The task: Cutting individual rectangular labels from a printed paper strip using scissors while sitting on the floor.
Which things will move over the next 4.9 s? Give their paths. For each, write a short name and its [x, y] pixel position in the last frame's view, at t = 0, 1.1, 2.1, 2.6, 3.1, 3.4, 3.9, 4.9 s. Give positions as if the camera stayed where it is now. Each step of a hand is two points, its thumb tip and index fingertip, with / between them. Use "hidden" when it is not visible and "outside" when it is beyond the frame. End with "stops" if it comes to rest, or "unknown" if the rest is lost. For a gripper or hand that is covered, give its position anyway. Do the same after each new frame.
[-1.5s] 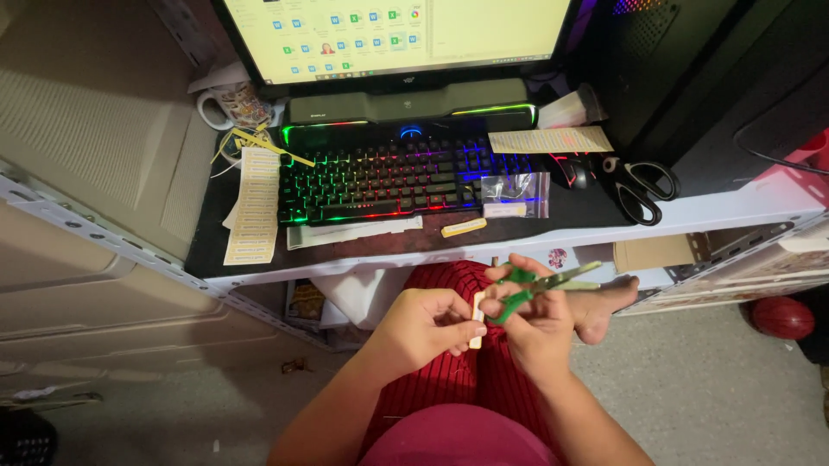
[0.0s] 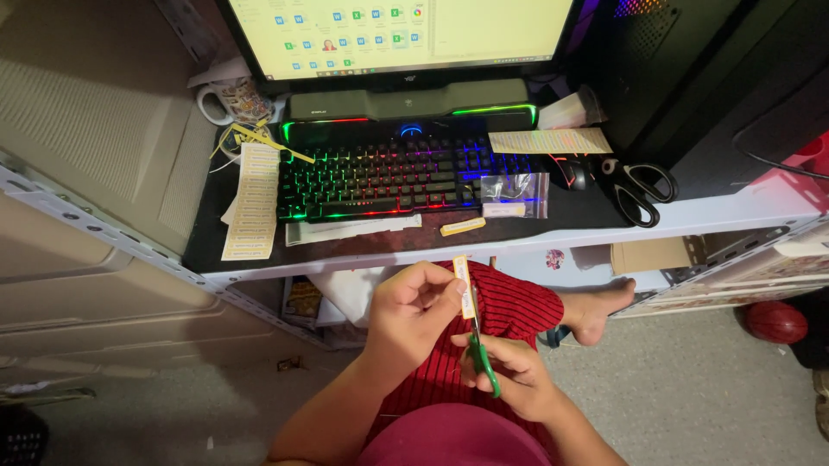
small cut label: [464, 287] [462, 288] [461, 287] [466, 292] [465, 293] [465, 294] [468, 299] [473, 303]

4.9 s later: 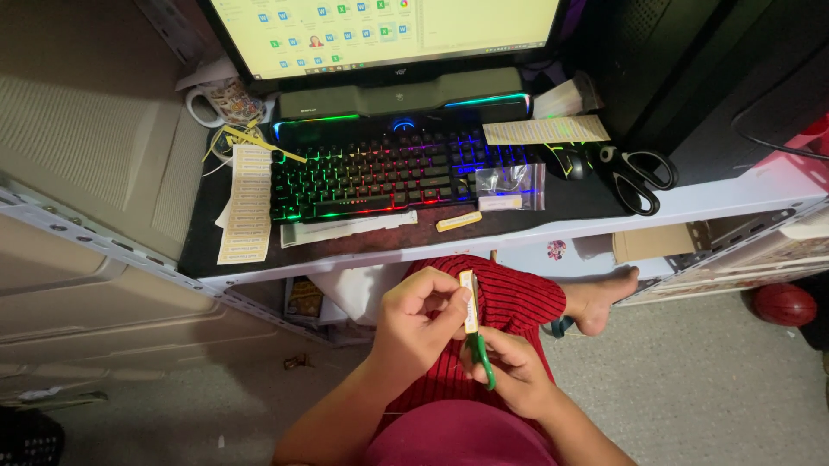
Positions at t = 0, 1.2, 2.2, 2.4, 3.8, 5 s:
small cut label: [469, 302] [470, 310] [468, 319] [469, 319] [467, 319] [466, 295]
right hand: [473, 369]/[455, 338] [473, 370]/[453, 338] [483, 372]/[462, 356] [484, 372]/[463, 359] [483, 370]/[463, 354] [483, 371]/[458, 340]

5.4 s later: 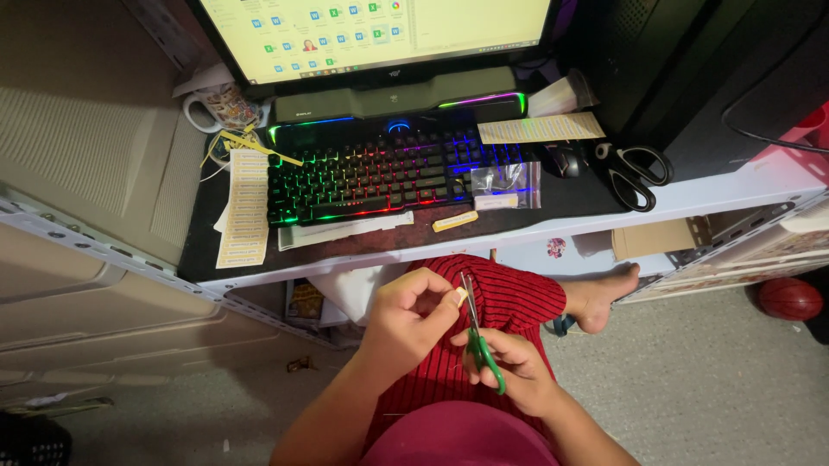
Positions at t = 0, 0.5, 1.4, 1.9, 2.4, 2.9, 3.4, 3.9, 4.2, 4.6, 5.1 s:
green-handled scissors: [477, 333] [477, 334] [476, 334] [476, 336] [476, 336] [476, 336] [476, 335] [476, 333] [486, 312] [485, 312] [535, 264]
small cut label: [460, 296] [459, 299] [459, 301] [459, 301] [460, 301] [460, 301] [460, 301] [461, 298] [434, 252] [465, 219] [491, 276]
left hand: [458, 295]/[450, 310] [456, 299]/[451, 312] [456, 299]/[451, 314] [457, 300]/[450, 314] [457, 301]/[450, 315] [457, 301]/[450, 315] [458, 300]/[450, 314] [458, 297]/[452, 311] [429, 255]/[430, 267] [459, 219]/[461, 221] [481, 275]/[487, 263]
right hand: [480, 374]/[455, 343] [484, 375]/[455, 345] [482, 375]/[456, 343] [483, 376]/[455, 344] [483, 376]/[456, 345] [484, 376]/[456, 346] [484, 376]/[457, 347] [483, 373]/[457, 345] [483, 343]/[467, 312] [478, 335]/[473, 310] [494, 280]/[535, 240]

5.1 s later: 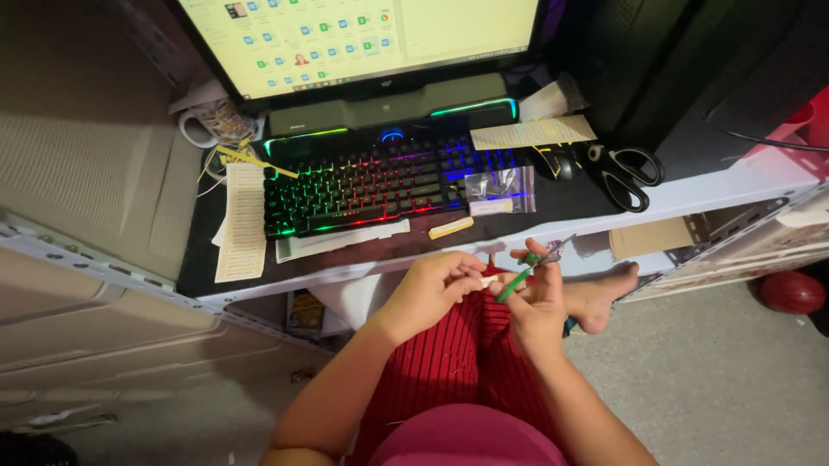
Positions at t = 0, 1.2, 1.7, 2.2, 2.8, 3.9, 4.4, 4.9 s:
green-handled scissors: [531, 268] [490, 311] [492, 334] [482, 322] [449, 367] [480, 335] [577, 282] [605, 299]
small cut label: [487, 281] [449, 219] stops
pale printed label sheet: [244, 221] [244, 221] [244, 221] [244, 221] [232, 197] [355, 223] [496, 296] [523, 304]
left hand: [478, 281]/[483, 268] [472, 298]/[482, 302] [427, 264]/[432, 271] [315, 243]/[305, 229] [211, 237]/[214, 232] [330, 282]/[329, 258] [433, 318]/[446, 293] [413, 417]/[456, 390]
right hand: [491, 285]/[531, 243] [525, 350]/[455, 332] [535, 375]/[461, 360] [494, 360]/[458, 326] [472, 395]/[457, 403] [475, 386]/[454, 326] [538, 287]/[588, 258] [558, 307]/[616, 270]

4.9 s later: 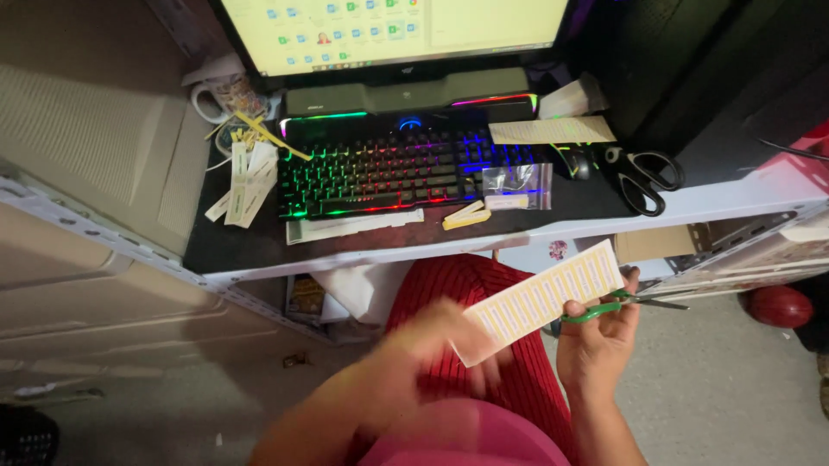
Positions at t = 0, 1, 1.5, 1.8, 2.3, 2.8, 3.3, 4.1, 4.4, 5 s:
green-handled scissors: [619, 300] [571, 295] [554, 300] [586, 303] [629, 290] [603, 302] [513, 329] [494, 341] stops
pale printed label sheet: [538, 300] [253, 188] [237, 205] stops
yellow printed label sheet: [552, 131] [552, 131] [552, 131] [562, 127] [597, 248] [553, 279] [504, 223] [535, 252] stops
left hand: [441, 404]/[480, 380] [253, 205]/[233, 186] [478, 158]/[486, 140] [504, 139]/[512, 142] [536, 291]/[532, 284] [502, 334]/[496, 300] [450, 277]/[451, 246] [469, 305]/[489, 269] stops
right hand: [572, 306]/[630, 273] [534, 316]/[555, 276] [527, 327]/[536, 285] [550, 327]/[560, 305] [593, 308]/[610, 263] [552, 298]/[593, 264] [506, 362]/[487, 316] [508, 381]/[470, 341] stops

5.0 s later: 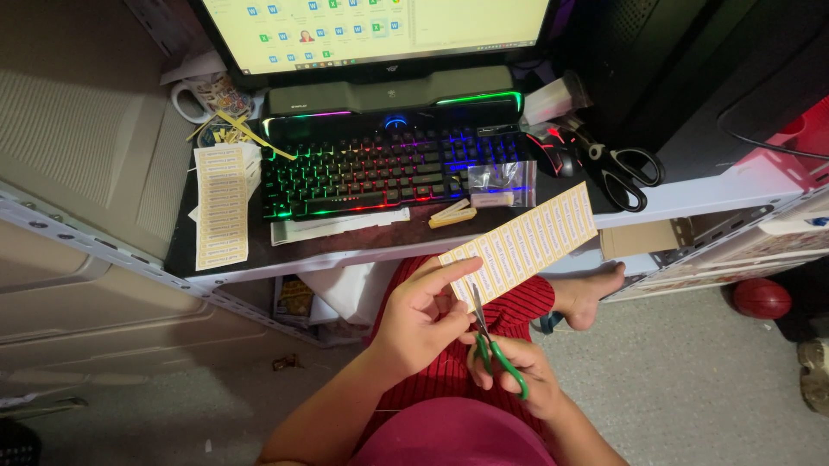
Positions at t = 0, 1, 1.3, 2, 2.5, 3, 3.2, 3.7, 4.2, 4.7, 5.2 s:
yellow printed label sheet: [521, 246] [522, 246] [522, 245] [520, 249] [520, 250] [519, 248] [521, 249] [512, 251] [518, 257] [505, 258] [519, 263]
right hand: [503, 377]/[462, 340] [502, 378]/[461, 341] [500, 378]/[462, 340] [499, 381]/[463, 341] [496, 381]/[462, 342] [492, 381]/[462, 342] [492, 380]/[463, 341] [478, 377]/[461, 340] stops

